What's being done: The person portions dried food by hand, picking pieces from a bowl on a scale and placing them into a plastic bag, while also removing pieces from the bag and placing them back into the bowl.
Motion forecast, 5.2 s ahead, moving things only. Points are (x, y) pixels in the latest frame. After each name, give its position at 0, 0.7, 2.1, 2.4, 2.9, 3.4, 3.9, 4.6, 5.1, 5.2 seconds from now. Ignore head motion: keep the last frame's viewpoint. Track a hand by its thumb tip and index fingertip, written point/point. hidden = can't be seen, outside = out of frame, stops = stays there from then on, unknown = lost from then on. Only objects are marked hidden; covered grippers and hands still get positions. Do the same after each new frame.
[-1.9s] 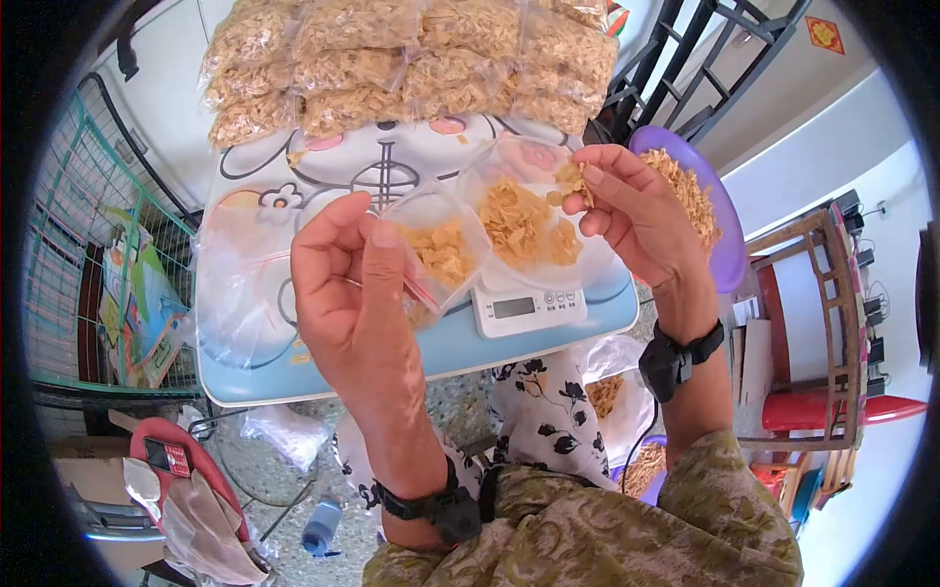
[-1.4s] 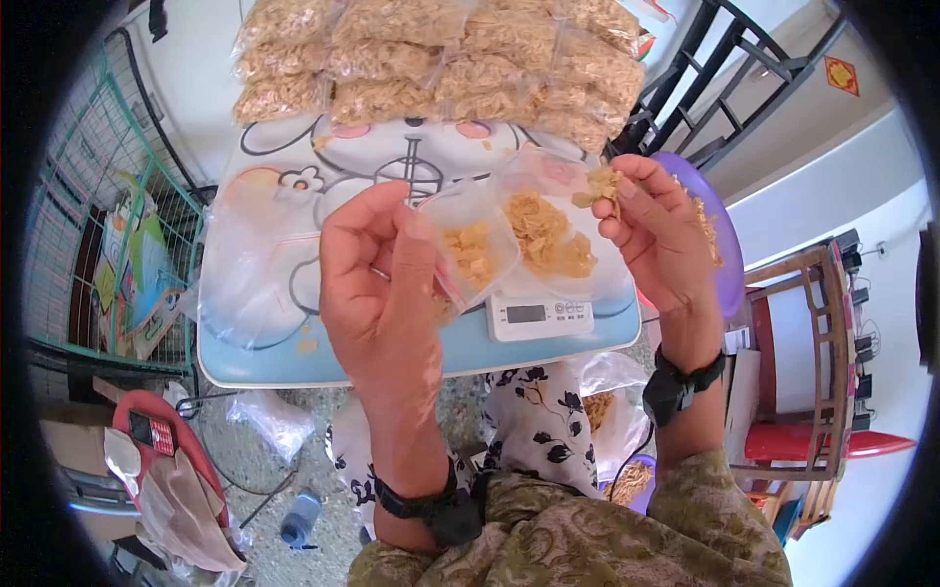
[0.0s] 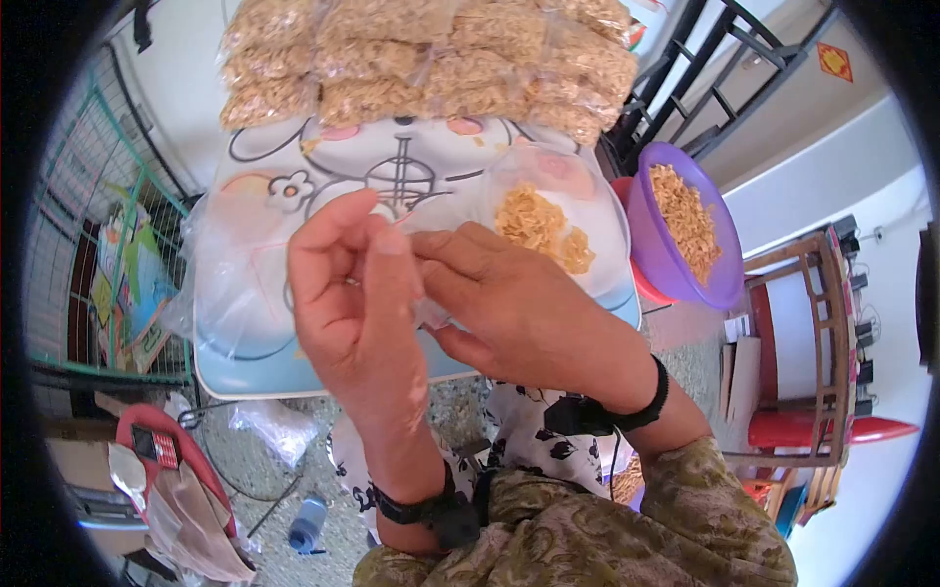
clear zip bag of dried food: (423, 271) (419, 255) (426, 255) (426, 259) (424, 262) (413, 273) (397, 285) (385, 270) (407, 267) (410, 267)
pinch of dried food pieces: hidden hidden (549, 214) (577, 189) (592, 175) (421, 245) hidden hidden hidden hidden
left hand: (389, 230)/(367, 198) (356, 220)/(338, 201) (375, 222)/(355, 199) (376, 224)/(356, 201) (364, 221)/(350, 206) (360, 225)/(346, 204) (348, 231)/(332, 209) stops
right hand: (450, 315)/(422, 273) (544, 227)/(537, 178) (552, 216)/(550, 199) (590, 184)/(581, 178) (626, 167)/(610, 153) (432, 258)/(431, 224) (417, 283)/(406, 264) (432, 328)/(410, 302) (560, 228)/(551, 186) (544, 239)/(532, 189)

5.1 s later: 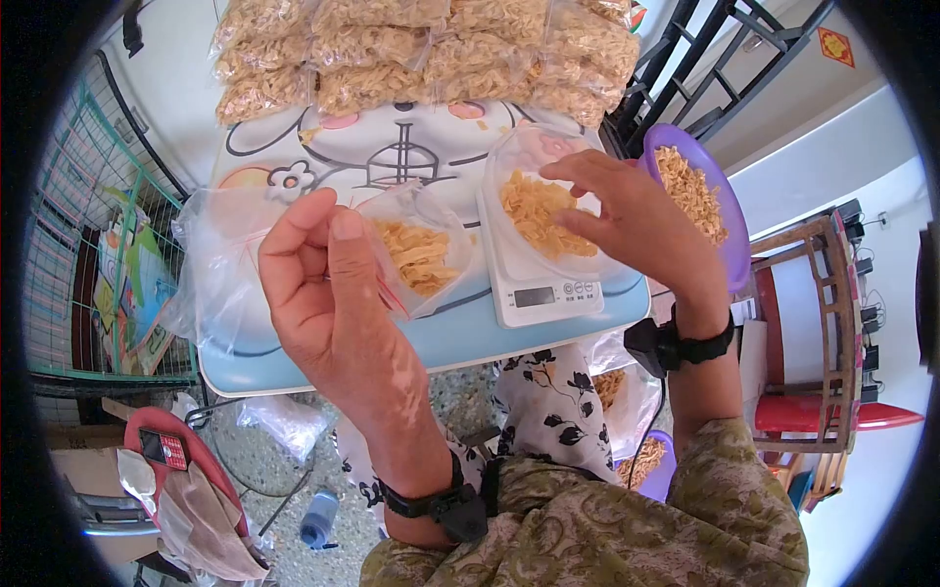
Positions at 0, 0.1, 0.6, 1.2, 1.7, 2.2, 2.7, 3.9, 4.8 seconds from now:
clear zip bag of dried food: (414, 252) (417, 252) (423, 247) (441, 252) (437, 252) (406, 262) (420, 260) (431, 257) (417, 262)
pinch of dried food pieces: hidden hidden (552, 195) (598, 155) (457, 217) hidden hidden hidden hidden
left hand: (351, 219)/(326, 194) (352, 219)/(328, 195) (364, 215)/(338, 191) (368, 213)/(341, 189) (368, 215)/(348, 192) (354, 212)/(330, 196) (350, 219)/(328, 200) (360, 210)/(333, 190) (355, 213)/(335, 193)
right hand: (568, 209)/(558, 167) (553, 222)/(539, 171) (552, 209)/(547, 189) (619, 150)/(601, 137) (476, 227)/(458, 196) (482, 282)/(438, 273) (601, 179)/(581, 153) (597, 159)/(580, 144) (473, 245)/(438, 213)

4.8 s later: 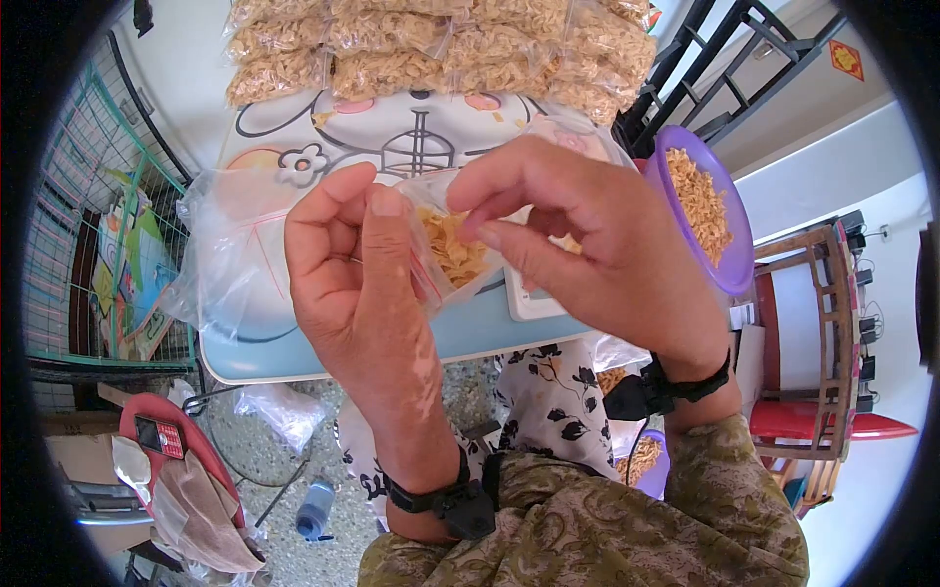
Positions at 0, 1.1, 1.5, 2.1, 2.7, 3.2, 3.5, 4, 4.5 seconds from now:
pinch of dried food pieces: hidden (547, 199) (573, 168) (591, 157) (588, 158) (587, 158) (593, 170) (473, 199) hidden
right hand: (503, 230)/(470, 196) (549, 212)/(540, 187) (577, 173)/(575, 168) (612, 138)/(593, 124) (618, 139)/(603, 129) (610, 143)/(594, 134) (611, 153)/(595, 139) (463, 210)/(463, 192) (489, 216)/(468, 194)

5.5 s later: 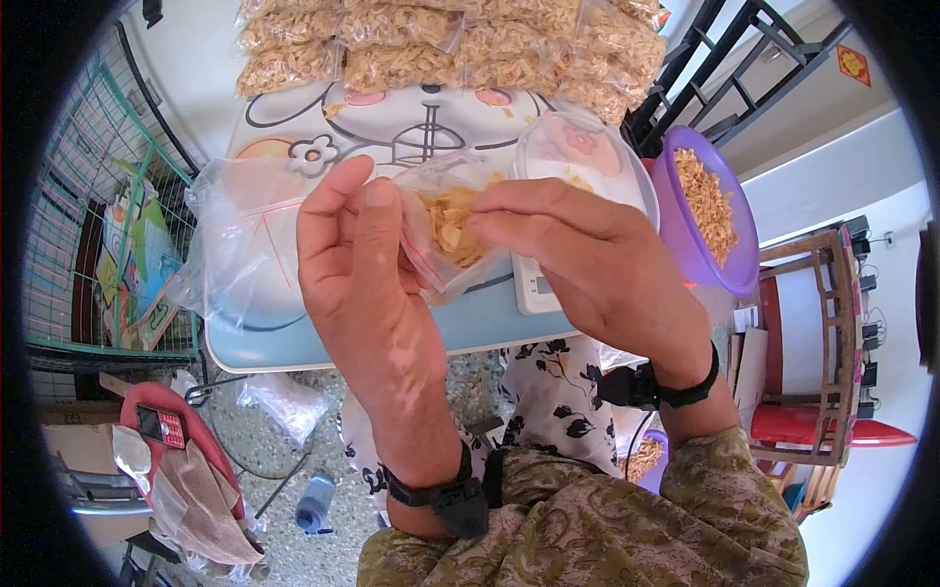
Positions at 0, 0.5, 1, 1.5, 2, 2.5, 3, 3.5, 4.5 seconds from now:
clear zip bag of dried food: (448, 227) (437, 231) (432, 229) (428, 243) (433, 235) (434, 224) (453, 212) (462, 214) (479, 219)
left hand: (371, 185)/(358, 163) (388, 191)/(368, 167) (350, 199)/(333, 184) (364, 207)/(349, 185) (365, 202)/(345, 178) (373, 189)/(350, 173) (400, 179)/(379, 161) unknown
right hand: (537, 243)/(495, 225) (495, 266)/(454, 237) (528, 245)/(507, 231) (510, 270)/(458, 240) (567, 237)/(516, 194) (597, 233)/(595, 185) (614, 228)/(616, 223) (590, 203)/(586, 165) (648, 143)/(624, 114)

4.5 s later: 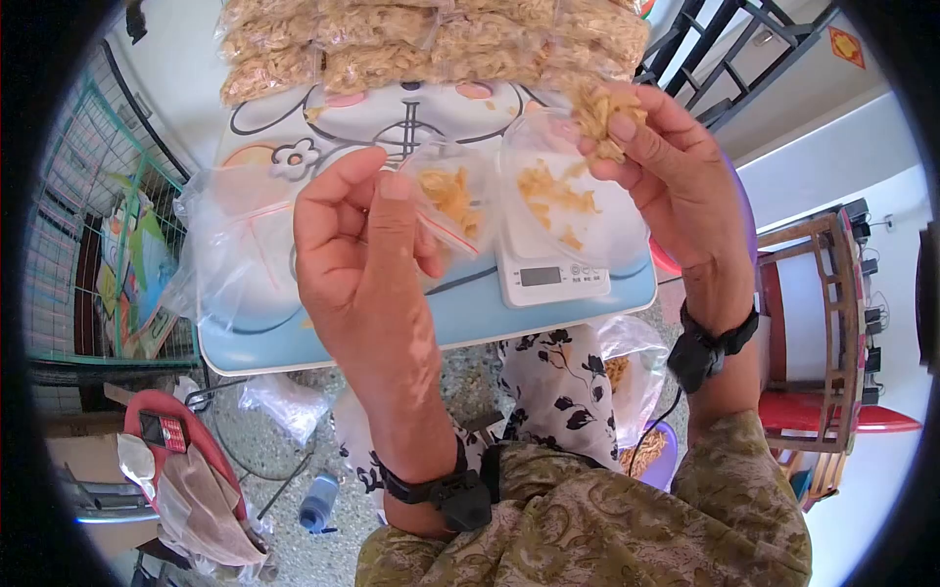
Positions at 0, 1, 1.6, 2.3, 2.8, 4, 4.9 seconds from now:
clear zip bag of dried food: (445, 204) (401, 211) (400, 218) (416, 191) (427, 187) (424, 185) (448, 184)
pinch of dried food pieces: hidden hidden hidden hidden hidden (538, 180) (562, 126)
left hand: (390, 170)/(377, 153) (368, 180)/(348, 157) (347, 176)/(329, 158) (357, 167)/(340, 153) (368, 165)/(349, 149) (371, 171)/(350, 145) (380, 164)/(367, 149)
right hand: (621, 117)/(597, 90) (434, 223)/(432, 206) (444, 201)/(423, 196) (551, 206)/(533, 180) (585, 223)/(571, 224) (542, 187)/(538, 165) (585, 105)/(566, 100)

